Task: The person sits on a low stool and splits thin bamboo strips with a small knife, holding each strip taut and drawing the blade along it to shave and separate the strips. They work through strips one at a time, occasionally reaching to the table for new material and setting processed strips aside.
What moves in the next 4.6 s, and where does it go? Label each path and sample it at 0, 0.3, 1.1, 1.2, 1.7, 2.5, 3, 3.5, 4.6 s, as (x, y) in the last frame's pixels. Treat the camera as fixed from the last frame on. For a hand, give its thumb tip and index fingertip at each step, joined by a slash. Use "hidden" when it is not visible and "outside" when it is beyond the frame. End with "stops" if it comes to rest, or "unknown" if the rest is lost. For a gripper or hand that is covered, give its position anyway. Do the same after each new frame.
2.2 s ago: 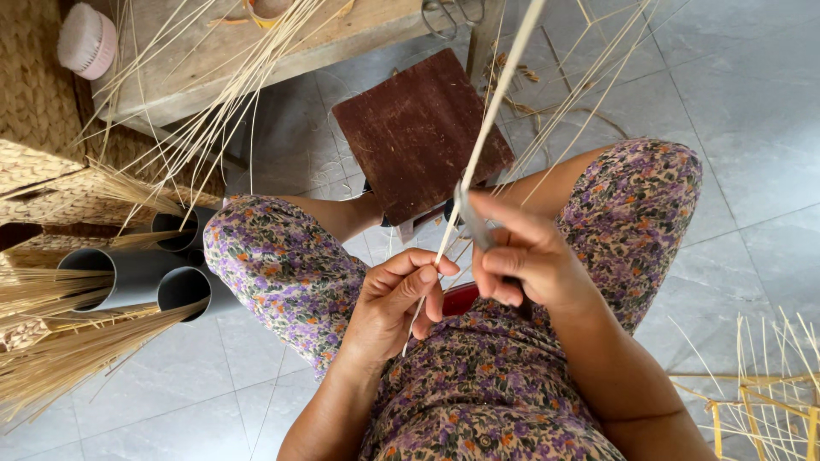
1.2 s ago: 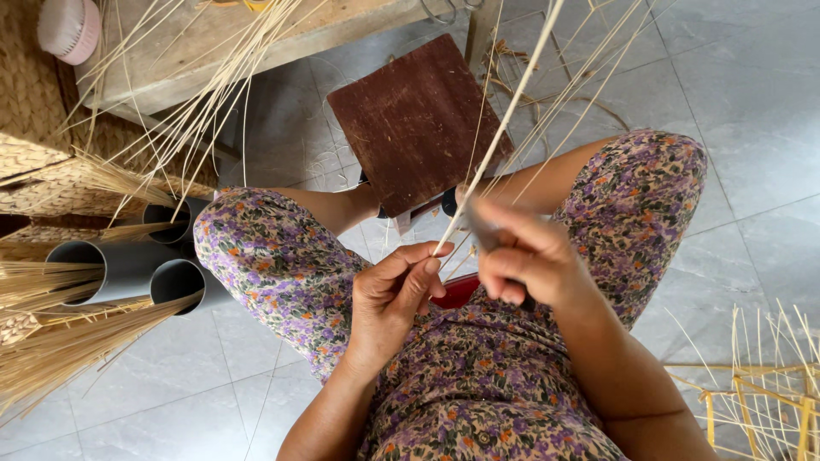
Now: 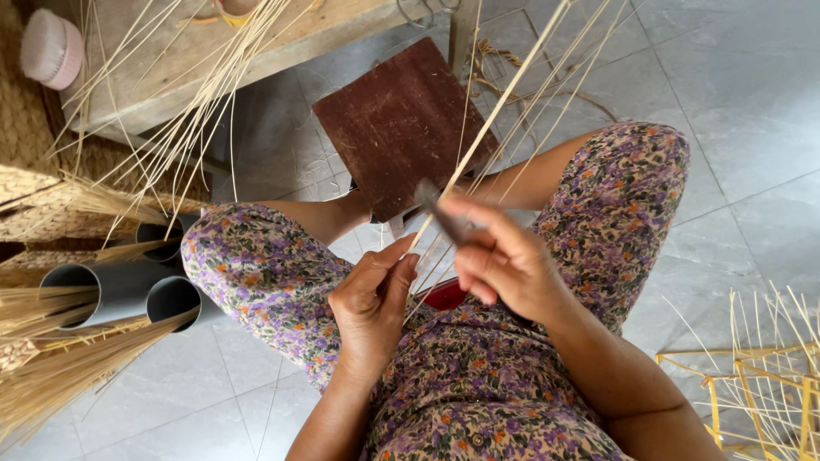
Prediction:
small knife with black handle: (464, 238) (482, 354) (541, 172) (533, 190) (470, 312) (439, 245) (496, 202) (465, 232) (510, 239)
long thin bamboo strip: (487, 128) (473, 122) (507, 132) (505, 132) (493, 137) (439, 186) (464, 183) (478, 161) (506, 143)
left hand: (413, 260)/(408, 237) (404, 263)/(401, 243) (416, 275)/(415, 255) (415, 274)/(414, 253) (411, 273)/(409, 251) (351, 332)/(355, 306) (303, 355)/(314, 333) (358, 307)/(373, 300) (417, 247)/(419, 231)
right hand: (460, 255)/(445, 202) (490, 354)/(448, 334) (546, 159)/(555, 89) (537, 182)/(531, 120) (460, 327)/(418, 286) (422, 240)/(413, 233) (484, 186)/(477, 180) (447, 223)/(436, 204) (492, 241)/(505, 157)

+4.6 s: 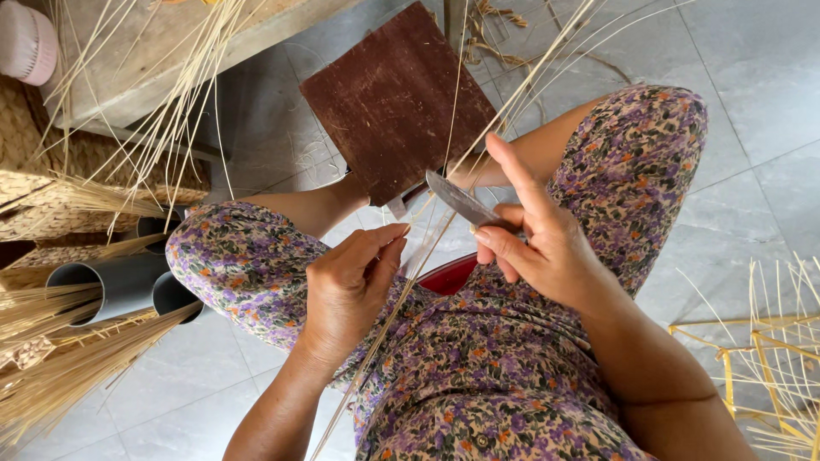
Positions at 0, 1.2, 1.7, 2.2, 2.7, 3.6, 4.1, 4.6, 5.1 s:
small knife with black handle: (500, 230) (496, 245) (478, 251) (594, 151) (662, 143) (540, 183) outside (441, 283) (661, 59)
long thin bamboo strip: (493, 124) (521, 129) (517, 116) (548, 135) (556, 139) (532, 129) (451, 164) (398, 38) (566, 146)
left hand: (402, 242)/(402, 226) (408, 253)/(408, 236) (399, 260)/(399, 246) (327, 314)/(335, 299) (270, 308)/(271, 294) (402, 258)/(418, 249) (292, 326)/(312, 309) (405, 105)/(434, 82) (477, 238)/(475, 187)
right hand: (481, 233)/(493, 141) (478, 259)/(452, 222) (462, 259)/(444, 205) (587, 121)/(580, 99) (656, 105)/(655, 72) (530, 168)/(520, 131) outside (420, 291)/(397, 272) (647, 25)/(643, 39)

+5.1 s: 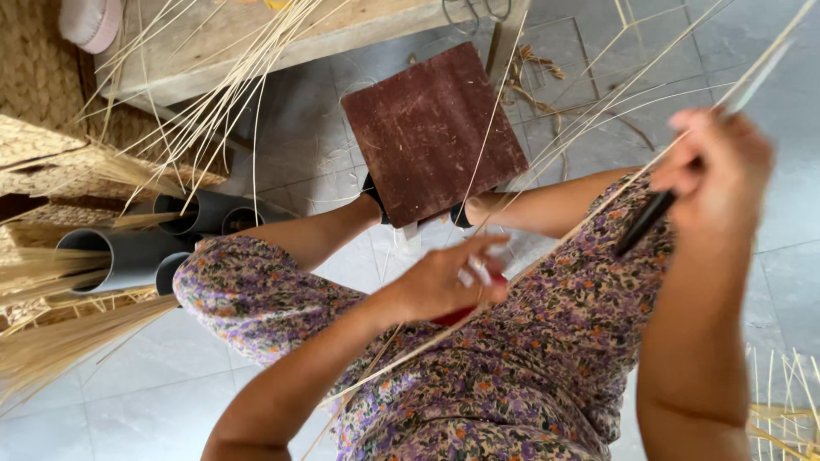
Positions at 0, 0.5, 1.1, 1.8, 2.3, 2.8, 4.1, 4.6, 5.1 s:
small knife with black handle: (702, 151) (741, 113) (723, 127) (673, 218) (629, 190) (572, 186) (491, 196) (479, 200) (476, 205)
long thin bamboo strip: (596, 211) (653, 131) hidden hidden hidden hidden hidden hidden hidden
small bunch of split bamboo strips: (487, 224) (487, 224) (523, 188) (611, 220) (529, 171) (519, 178) (484, 173) (502, 157) (504, 162)
left hand: (497, 285)/(502, 234) (459, 262)/(445, 237) (456, 275)/(463, 265) (440, 312)/(452, 292) (401, 321)/(408, 304) (388, 329)/(398, 310) (314, 32)/(316, 14) (317, 26)/(310, 7) outside
right hand: (694, 118)/(688, 130) (750, 55)/(750, 56) (728, 91)/(726, 80) (666, 203)/(674, 144) (648, 153)/(656, 152) (583, 159)/(581, 132) (479, 180)/(480, 155) (463, 185)/(462, 167) (459, 188)/(458, 172)

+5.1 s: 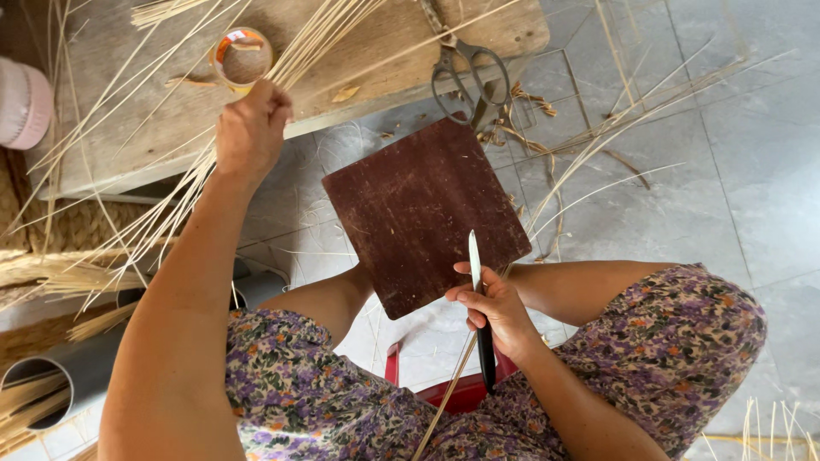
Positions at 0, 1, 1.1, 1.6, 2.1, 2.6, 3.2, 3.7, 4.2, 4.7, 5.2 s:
small knife with black handle: (480, 311) (476, 310) (477, 311) (477, 314) (488, 326) (490, 457) outside (583, 420) (533, 452) (568, 458) outside
long thin bamboo strip: (378, 64) hidden hidden hidden hidden (556, 299) outside (534, 370) (551, 368) (563, 379) (564, 357)
small bunch of split bamboo strips: (510, 266) (498, 271) (504, 268) (514, 269) (526, 289) outside stops
left hand: (290, 100)/(285, 97) (272, 107)/(257, 97) (263, 99)/(258, 96) (224, 73)/(232, 71) outside outside/(409, 457) outside outside/(446, 451) outside/(459, 449) outside outside/(452, 459)
right hand: (462, 295)/(458, 269) (459, 293)/(453, 271) (459, 293)/(454, 271) (458, 294)/(454, 272) (483, 292)/(462, 282) (476, 453)/(452, 398) outside (575, 415)/(548, 369) (529, 450)/(513, 373) (576, 442)/(567, 352) outside/(495, 440)

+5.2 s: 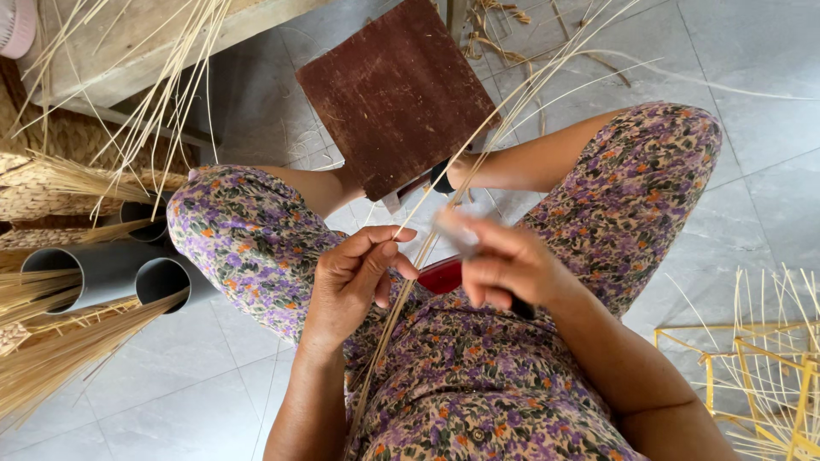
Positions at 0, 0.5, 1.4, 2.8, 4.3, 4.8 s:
small knife with black handle: (484, 265) (473, 281) (475, 222) (473, 219) (442, 247) (462, 227)
long thin bamboo strip: (497, 113) (510, 114) (487, 158) (485, 158) (471, 147) (474, 166)
left hand: (391, 245)/(409, 235) (405, 242)/(423, 234) (397, 254)/(411, 249) (389, 251)/(405, 245) (391, 262)/(400, 247) (368, 280)/(371, 254)
right hand: (470, 267)/(446, 211) (460, 293)/(428, 255) (464, 218)/(448, 189) (457, 212)/(442, 181) (430, 241)/(417, 221) (448, 219)/(435, 198)

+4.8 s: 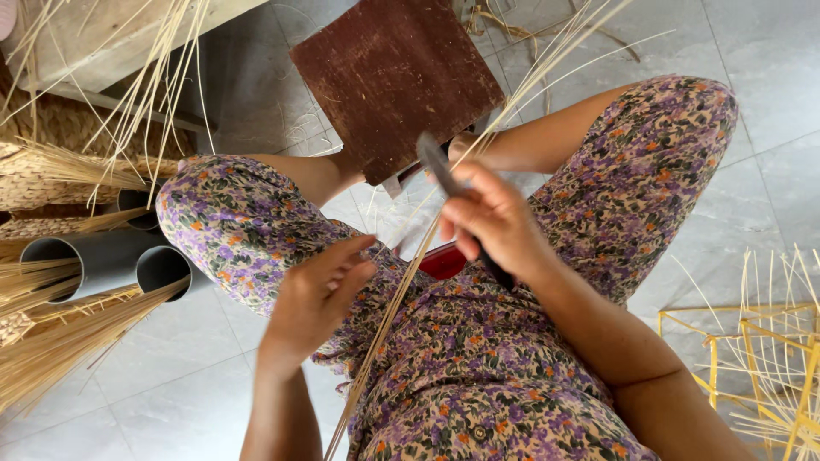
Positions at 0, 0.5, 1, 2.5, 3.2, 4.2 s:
small knife with black handle: (464, 211) (509, 176) (461, 212) (507, 184) (504, 184) (501, 197)
long thin bamboo strip: (477, 147) (475, 151) (479, 117) (494, 140) (502, 133) (496, 104)
left hand: (368, 267)/(370, 240) (352, 275)/(367, 274) (393, 244)/(409, 239) (389, 249)/(405, 246) (392, 249)/(407, 244) (406, 221)/(416, 205)
right hand: (450, 204)/(436, 182) (493, 154)/(483, 131) (444, 200)/(430, 177) (491, 167)/(479, 144) (490, 166)/(479, 144) (481, 202)/(488, 113)

